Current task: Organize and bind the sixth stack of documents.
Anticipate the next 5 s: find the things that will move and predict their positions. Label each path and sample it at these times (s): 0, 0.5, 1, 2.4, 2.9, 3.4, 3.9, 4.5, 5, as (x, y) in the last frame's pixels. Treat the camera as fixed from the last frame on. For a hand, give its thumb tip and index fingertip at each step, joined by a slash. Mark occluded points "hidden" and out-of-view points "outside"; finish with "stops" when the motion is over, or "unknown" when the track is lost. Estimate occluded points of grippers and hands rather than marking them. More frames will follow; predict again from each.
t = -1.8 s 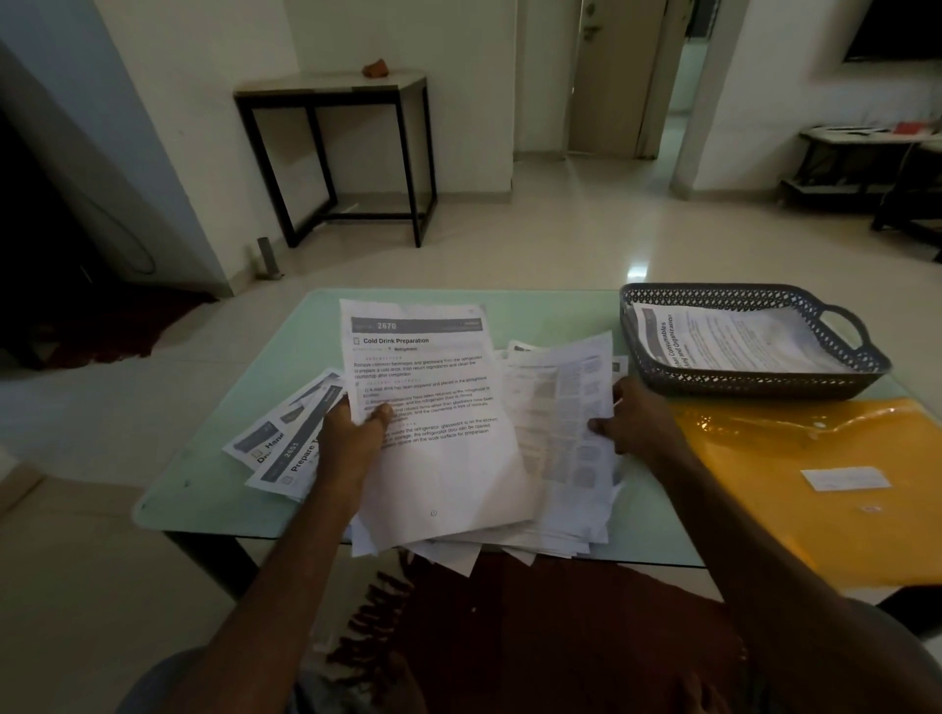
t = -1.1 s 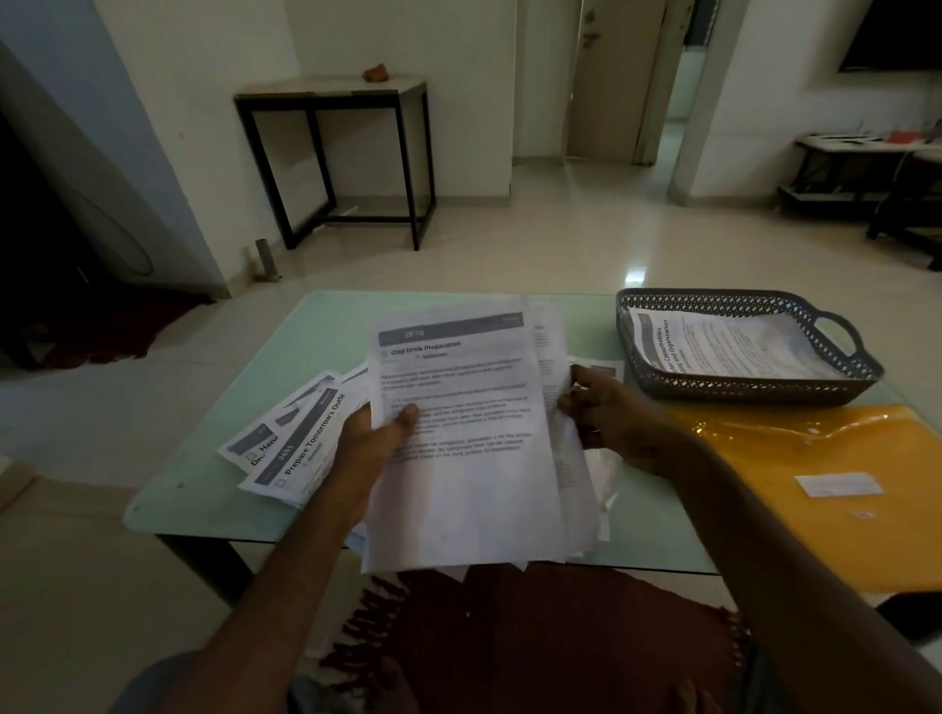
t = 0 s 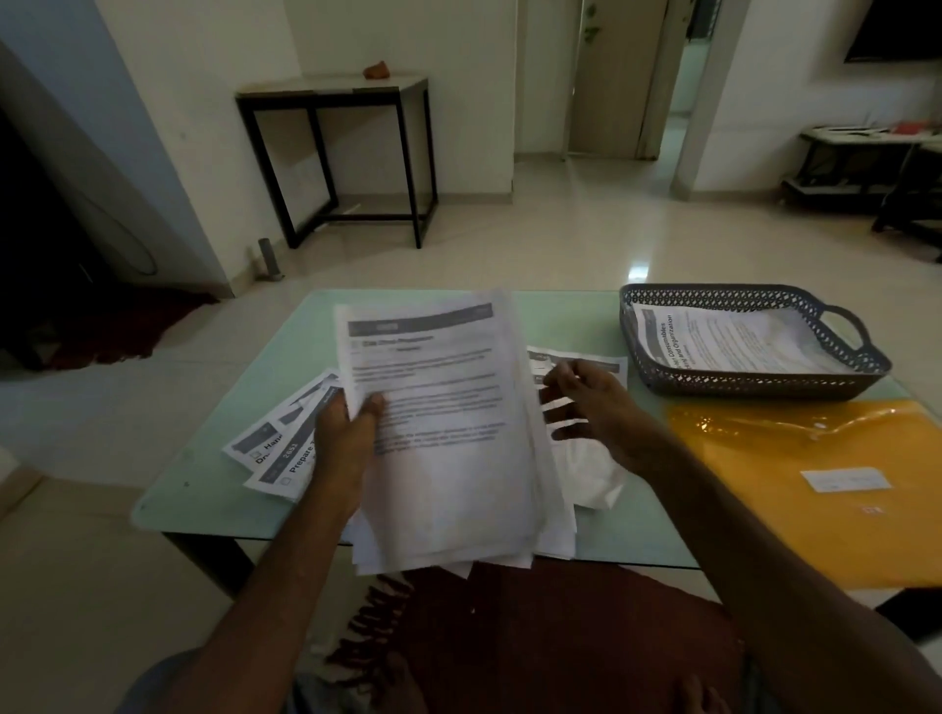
stack of printed documents titled Cold Drink Preparation: (442, 430) (412, 418) (396, 428) (452, 444) (435, 453) (436, 453) (419, 432) (416, 431) (439, 443)
printed sheet with grey header: hidden hidden (536, 486) (549, 452) hidden hidden hidden hidden hidden
printed sheet headed 'return to its place': hidden hidden hidden (581, 497) (570, 433) (575, 401) hidden hidden hidden
printed sheet headed 'Exterior': hidden hidden hidden hidden hidden hidden (558, 448) (557, 426) (532, 450)
left hand: (379, 396)/(378, 384) (348, 393)/(345, 381) (332, 394)/(329, 381) (393, 408)/(392, 396) (368, 403)/(364, 389) (369, 404)/(366, 389) (347, 391)/(347, 378) (346, 393)/(342, 381) (368, 397)/(369, 378)
right hand: (553, 372)/(549, 389) (511, 449)/(502, 412) (524, 470)/(560, 413) (540, 394)/(535, 394) (572, 433)/(598, 399) (610, 387)/(605, 383) (555, 379)/(556, 391) (583, 433)/(608, 394) (523, 429)/(507, 408)

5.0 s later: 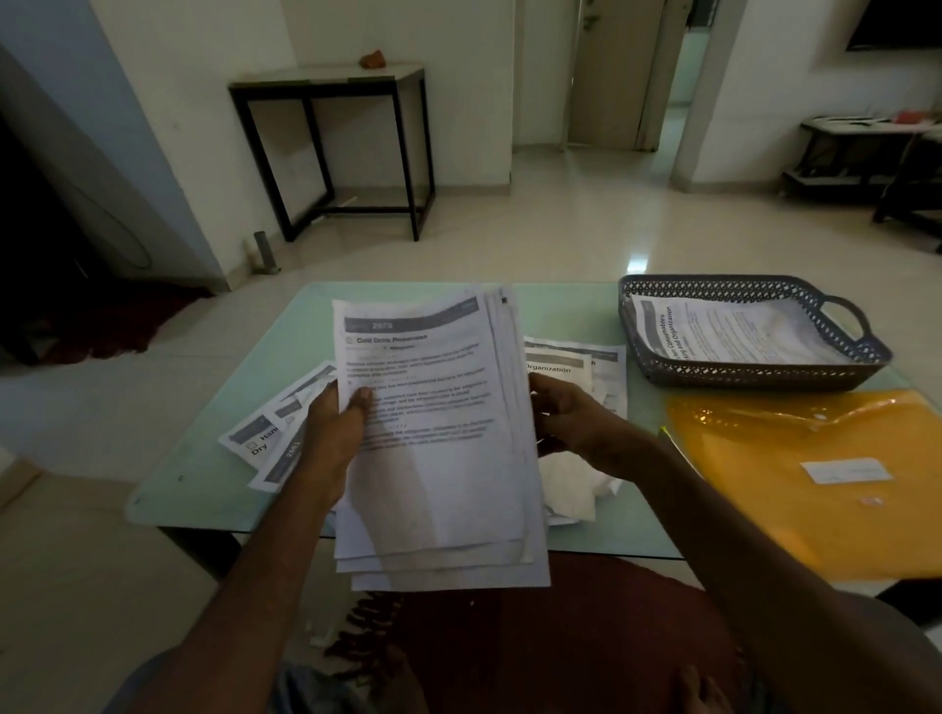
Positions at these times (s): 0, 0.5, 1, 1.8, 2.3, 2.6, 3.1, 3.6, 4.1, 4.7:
stack of printed documents titled Cold Drink Preparation: (436, 436) (415, 440) (416, 441) (431, 271) (467, 348) (392, 336) (415, 398) (422, 336) (466, 279) (467, 338)
cream printed sheet: (565, 456) (558, 452) (560, 415) hidden hidden hidden hidden hidden hidden hidden
thin white printed form: hidden hidden hidden (476, 478) (476, 478) (480, 475) (541, 417) hidden hidden hidden
left hand: (364, 389)/(365, 370) (344, 392)/(342, 378) (345, 393)/(344, 378) (359, 271)/(348, 259) (421, 370)/(407, 356) (347, 351)/(337, 344) (370, 392)/(361, 383) (371, 349)/(363, 337) (401, 316)/(390, 308) (421, 351)/(406, 342)
right hand: (521, 421)/(504, 399) (548, 458)/(542, 419) (571, 412)/(571, 389) (513, 318)/(512, 295) (521, 367)/(510, 358) (532, 364)/(531, 397) (553, 401)/(554, 392) (532, 322)/(497, 343) (512, 321)/(513, 296) (508, 353)/(509, 336)

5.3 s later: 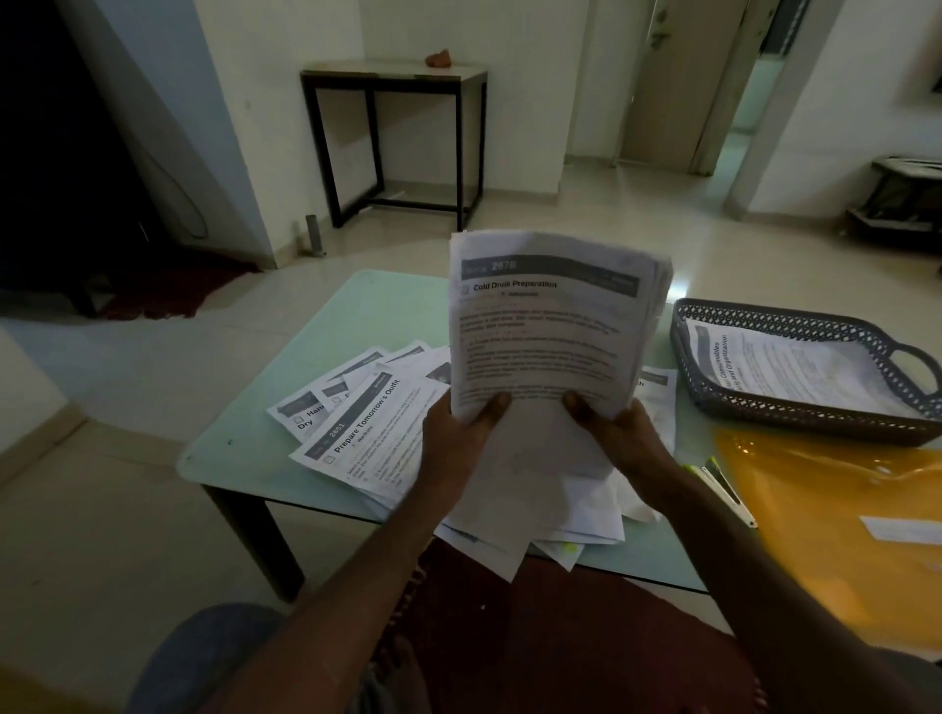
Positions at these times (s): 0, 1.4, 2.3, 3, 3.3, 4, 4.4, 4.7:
stack of printed documents titled Cold Drink Preparation: (548, 353) (475, 366) (544, 310) (539, 339) (535, 353) (533, 405) (560, 335) (543, 345)
white sheet headed 'Prepare Tomorrow's': (375, 437) (593, 429) hidden hidden hidden hidden hidden hidden
left hand: (509, 394)/(491, 391) (451, 386)/(439, 377) (485, 343)/(444, 303) (490, 371)/(485, 367) (493, 388)/(479, 383) (471, 377)/(457, 381) (453, 322)/(477, 343) (490, 346)/(480, 337)
right hand: (567, 396)/(570, 380) (592, 409)/(598, 396) (600, 333)/(601, 309) (575, 369)/(575, 354) (556, 398)/(562, 384) (525, 334)/(512, 327) (609, 344)/(614, 336) (585, 371)/(589, 362)

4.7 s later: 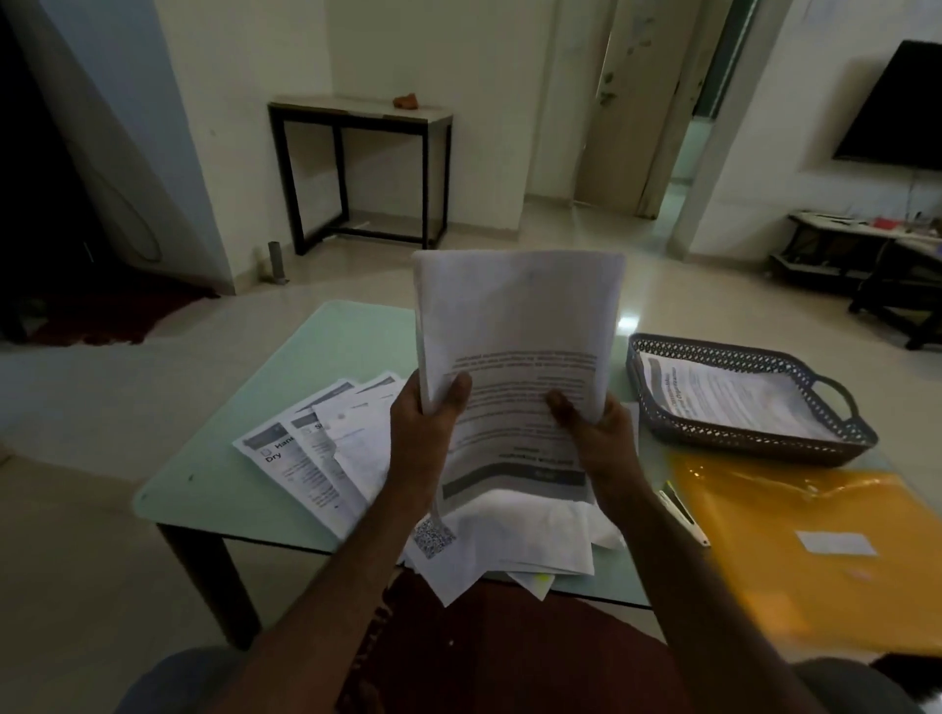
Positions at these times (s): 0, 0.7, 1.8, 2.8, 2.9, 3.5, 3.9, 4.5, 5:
stack of printed documents titled Cold Drink Preparation: (515, 377) (513, 386) (520, 383) (499, 365) (501, 362) (492, 356) (492, 358) (502, 364) (498, 364)
white and yellow stapler: (681, 514) (681, 514) (681, 514) (682, 457) (650, 452) (590, 463) (593, 451) (598, 439) (589, 443)
left hand: (467, 378)/(456, 369) (493, 447)/(471, 427) (493, 454)/(472, 442) (473, 430)/(453, 429) (474, 428)/(453, 425) (470, 425)/(451, 421) (469, 426)/(449, 421) (476, 431)/(461, 422) (473, 430)/(458, 424)
right hand: (555, 401)/(557, 392) (543, 455)/(551, 460) (541, 440)/(549, 439) (665, 473)/(683, 455) (636, 467)/(646, 449) (578, 466)/(578, 448) (581, 447)/(576, 446) (580, 428)/(579, 422) (574, 436)/(579, 434)

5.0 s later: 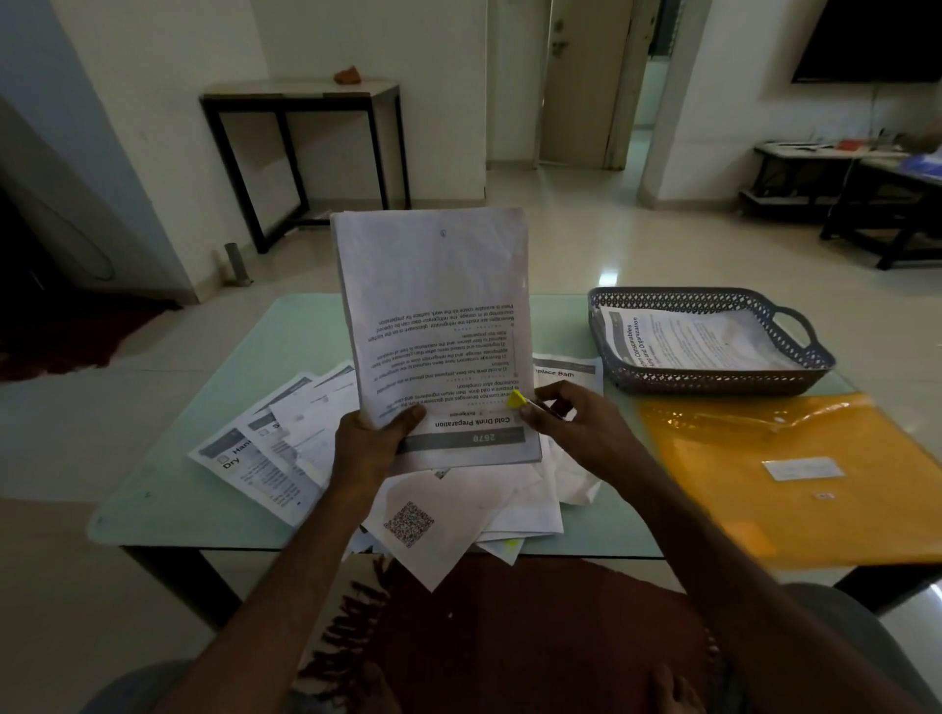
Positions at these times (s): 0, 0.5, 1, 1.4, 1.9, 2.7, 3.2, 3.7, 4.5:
stack of printed documents titled Cold Drink Preparation: (440, 339) (423, 332) (422, 328) (409, 328) (444, 353) (535, 419) (493, 492) (498, 499) (491, 508)
white and yellow stapler: (534, 406) (533, 419) (528, 422) (561, 415) hidden hidden (558, 463) stops
left hand: (422, 409)/(408, 405) (409, 401)/(396, 400) (411, 400)/(396, 399) (400, 397)/(380, 400) (417, 413)/(397, 406) (345, 339)/(392, 367) (408, 391)/(410, 389) (399, 397)/(408, 390) (410, 403)/(396, 392)
right hand: (521, 401)/(530, 398) (518, 405)/(507, 417) (512, 417)/(517, 431) (538, 419)/(556, 410) (507, 420)/(508, 381) (531, 318)/(540, 322) (521, 367)/(532, 355) (535, 365)/(539, 359) (461, 400)/(467, 387)

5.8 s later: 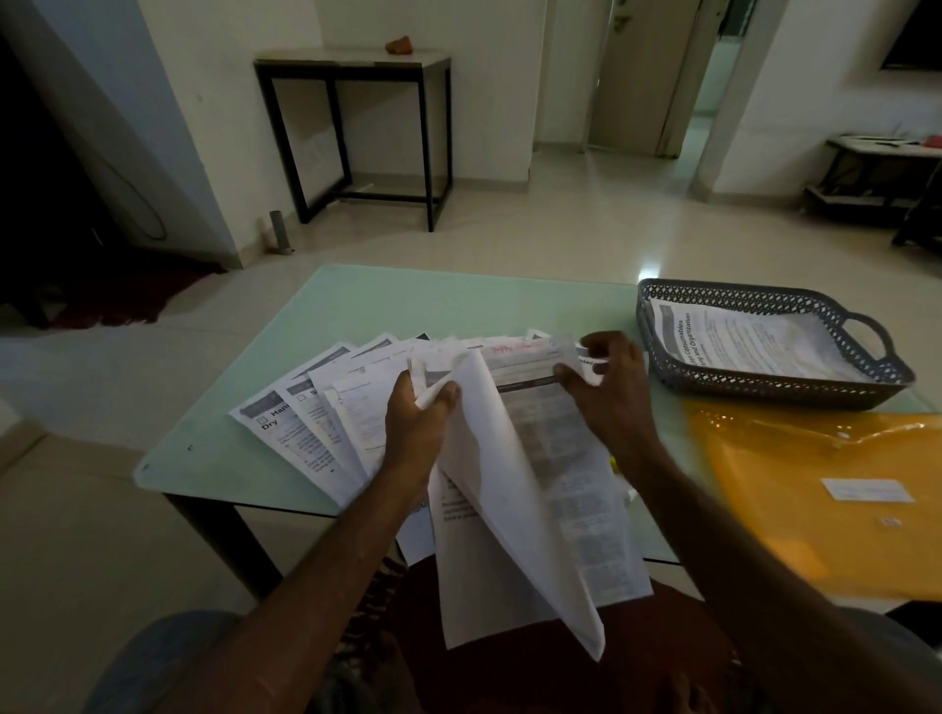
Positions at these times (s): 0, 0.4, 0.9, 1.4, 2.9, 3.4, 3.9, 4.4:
left hand: (452, 381)/(436, 374) (450, 383)/(435, 376) (435, 356)/(435, 360) (455, 377)/(437, 367) (452, 380)/(435, 371) (451, 379)/(436, 372) (462, 366)/(439, 372) (456, 380)/(436, 369)
right hand: (556, 372)/(580, 348) (573, 362)/(580, 355) (473, 418)/(473, 402) (573, 366)/(600, 343) (573, 368)/(582, 362) (566, 361)/(578, 346) (486, 434)/(476, 419) (570, 371)/(587, 353)

